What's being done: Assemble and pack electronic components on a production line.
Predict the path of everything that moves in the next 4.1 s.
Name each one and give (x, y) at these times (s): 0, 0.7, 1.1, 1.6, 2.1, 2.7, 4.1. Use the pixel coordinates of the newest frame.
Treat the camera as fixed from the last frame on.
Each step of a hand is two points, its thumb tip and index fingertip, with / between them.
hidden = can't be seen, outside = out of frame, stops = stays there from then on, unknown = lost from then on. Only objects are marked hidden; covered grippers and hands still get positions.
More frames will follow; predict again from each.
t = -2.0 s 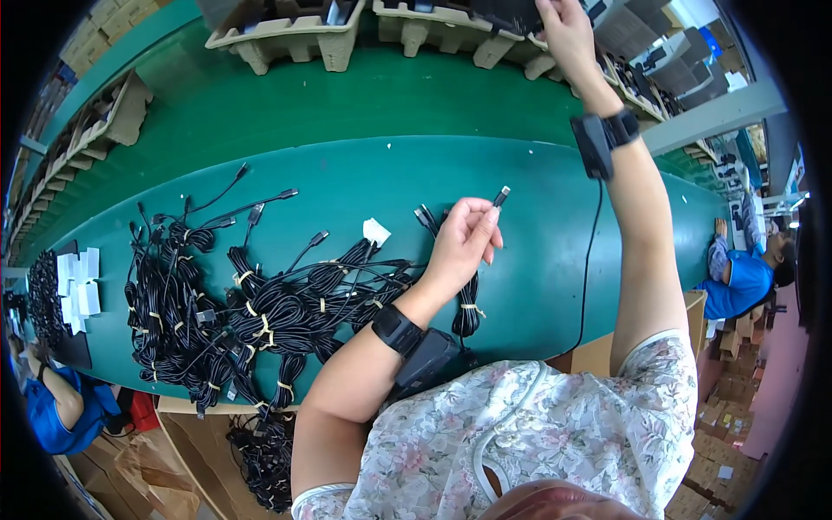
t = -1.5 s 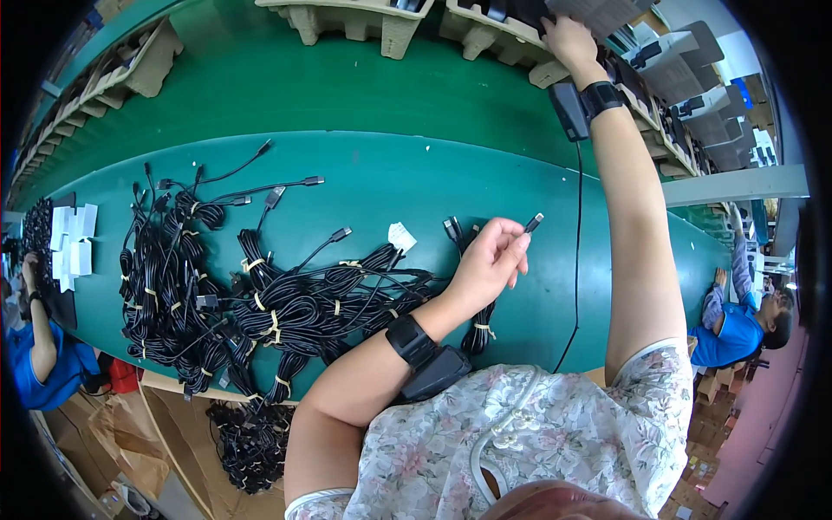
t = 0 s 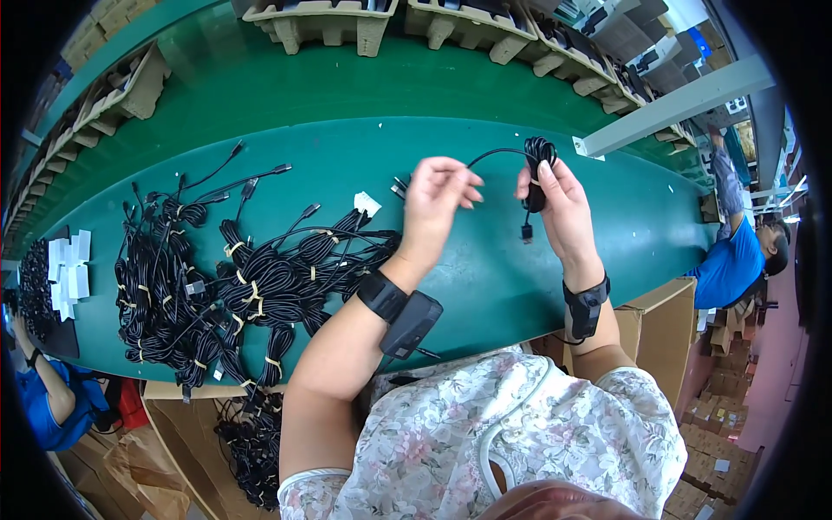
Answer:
black coiled USB cable: (538, 173) (473, 212) (487, 187) outside hidden hidden hidden
left hand: (457, 172)/(461, 167) (498, 200)/(495, 213) (479, 185)/(484, 196) (474, 182)/(479, 188) (475, 183)/(481, 189) (473, 186)/(478, 190) (399, 171)/(403, 173)
right hand: (532, 171)/(523, 167) (488, 206)/(474, 172) (496, 197)/(483, 163) outside outside outside (627, 354)/(627, 352)

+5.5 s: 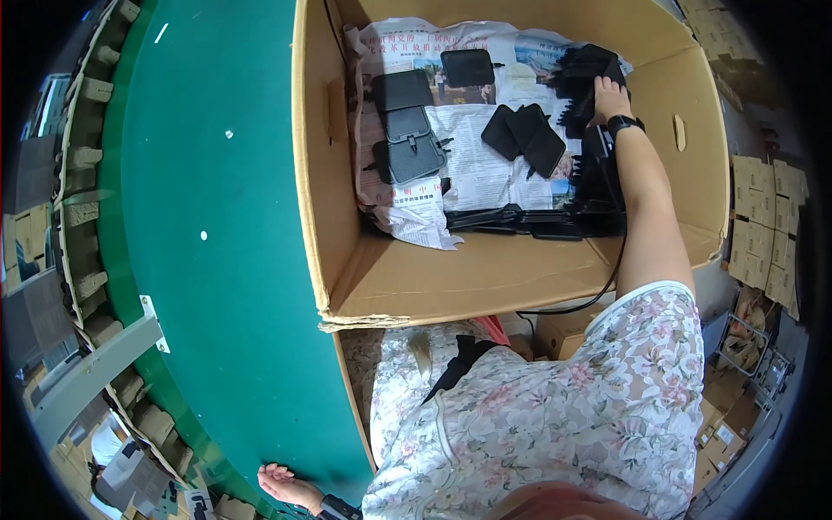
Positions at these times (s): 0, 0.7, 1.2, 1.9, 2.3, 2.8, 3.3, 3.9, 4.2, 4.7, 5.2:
stack of black plates: (581, 107) (586, 126) (441, 125) (201, 387) (192, 373) (222, 409) stops
flat black plate: hidden hidden hidden hidden hidden hidden (202, 250) (195, 275) (175, 377) (210, 456) (96, 420)
black coiled USB cable: hidden hidden hidden hidden hidden hidden (318, 485) (305, 491) (325, 491) (306, 508) (301, 475)
left hand: (259, 475)/(262, 466) (264, 466)/(264, 457) (277, 462)/(278, 451) (285, 454)/(286, 443) (283, 448)/(281, 439) (300, 471)/(290, 471) (318, 484)/(310, 484) (316, 488)/(297, 494) (346, 491)/(311, 485) (315, 503)/(294, 502) (305, 473)/(294, 476)
right hand: (595, 129)/(600, 79) (587, 140)/(571, 104) (473, 118)/(436, 75) (230, 276)/(152, 340) (202, 327)/(162, 342) (222, 361)/(179, 367) (185, 263)/(155, 230) (178, 268)/(152, 244) (151, 361)/(148, 344) (179, 433)/(178, 423) (80, 408)/(77, 395)

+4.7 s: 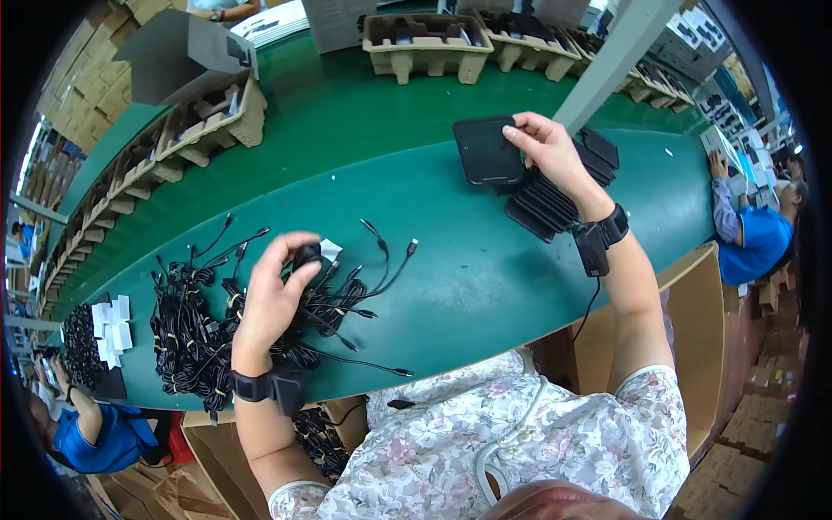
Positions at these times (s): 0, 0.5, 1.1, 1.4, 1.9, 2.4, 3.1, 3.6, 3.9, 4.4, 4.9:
flat black plate: (487, 151) (456, 4) (431, 31) (431, 31) (431, 31) (431, 31) hidden hidden hidden hidden hidden
black coiled USB cable: (304, 257) (331, 254) (313, 236) (318, 245) (324, 159) (316, 254) (433, 1) (422, 32) (422, 30) hidden hidden
left hand: (322, 275)/(321, 239) (335, 260)/(329, 243) (318, 242)/(310, 228) (327, 247)/(306, 233) (341, 261)/(351, 254) (302, 251)/(308, 232) (322, 260)/(324, 240) (321, 266)/(325, 248) (319, 268)/(323, 251) (319, 271)/(323, 254) (322, 263)/(326, 248)
right hand: (510, 127)/(507, 128) outside (399, 56)/(402, 43) (324, 243)/(309, 219) (330, 161)/(326, 163) (313, 258)/(309, 239) (430, 3)/outside (417, 32)/(424, 24) (414, 25)/(426, 24) (415, 26)/(425, 23) (376, 33)/(378, 25)

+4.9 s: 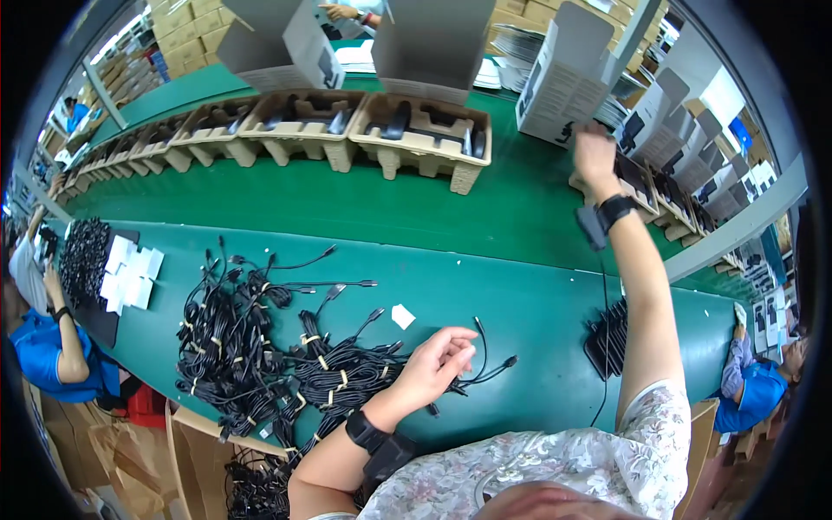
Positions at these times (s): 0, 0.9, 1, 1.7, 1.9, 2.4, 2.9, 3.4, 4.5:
stack of black plates: (607, 341) (607, 341) (607, 341) (607, 341) (607, 341) (607, 341) (606, 325) (557, 340) (537, 321)
molded cardboard tray: (422, 135) (438, 152) (455, 153) (495, 182) (517, 188) stops
flat black plate: hidden hidden hidden hidden hidden (647, 291) (632, 287) (613, 304) (459, 304)
right hand: (569, 142)/(572, 135) (456, 167)/(438, 150) (473, 170)/(455, 151) (533, 203)/(525, 180) (579, 237)/(578, 218) (646, 291)/(653, 283) (628, 292)/(630, 282) (598, 318)/(607, 304) (483, 288)/(477, 274)

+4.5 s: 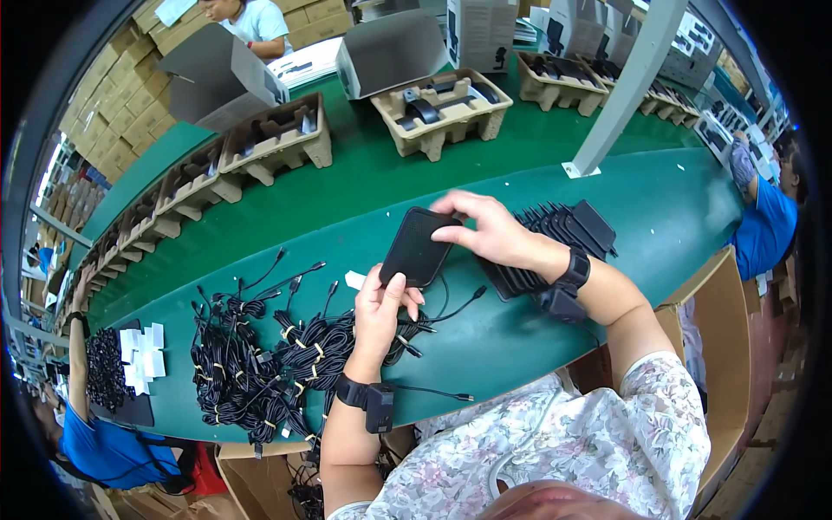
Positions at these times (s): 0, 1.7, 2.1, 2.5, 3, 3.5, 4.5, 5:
flat black plate: (419, 247) (469, 79) (460, 97) (459, 108) stops
black coiled USB cable: hidden hidden hidden hidden hidden (328, 331) (369, 245) (378, 220)
black coiled USB cable: hidden hidden hidden hidden hidden hidden (381, 280) (363, 242)
left hand: (411, 282)/(414, 270) (421, 287)/(424, 277) (423, 284)/(426, 274) (441, 291)/(446, 287) (466, 321)/(466, 319) (460, 312)/(464, 293) (454, 296)/(460, 274) (411, 268)/(416, 240)
right hand: (441, 223)/(430, 212) (470, 55)/(460, 55) (471, 88)/(465, 82) (439, 113)/(433, 103) (377, 300)/(372, 294) (328, 334)/(324, 325) (382, 278)/(364, 257) (384, 235)/(378, 216)

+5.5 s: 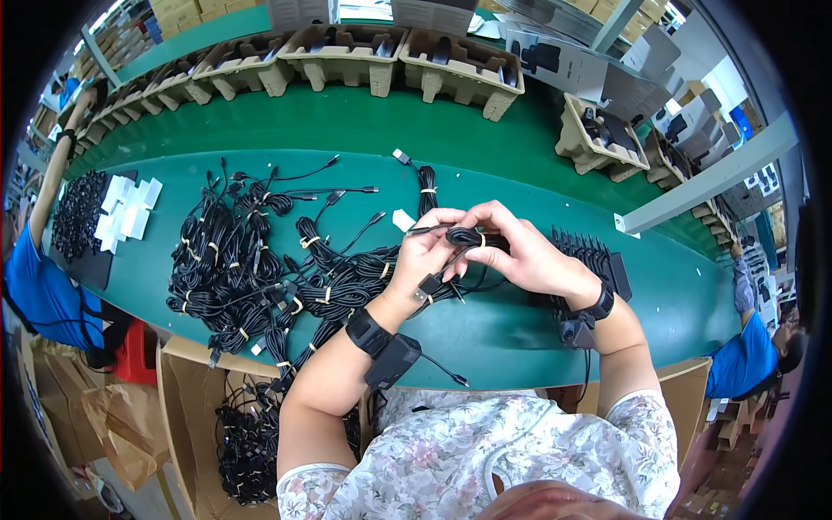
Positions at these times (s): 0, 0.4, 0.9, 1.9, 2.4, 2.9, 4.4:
black coiled USB cable: (476, 239) (593, 115) (595, 124) (593, 121) (596, 125) (600, 126) (623, 147)
left hand: (458, 228)/(467, 212) (459, 242)/(467, 229) (455, 245)/(463, 238) stops
right hand: (471, 253)/(463, 227) (594, 127)/(597, 111) (601, 123)/(601, 112) (586, 117)/(595, 112) (593, 125)/(596, 121) (597, 131)/(595, 126) (596, 240)/(603, 237)

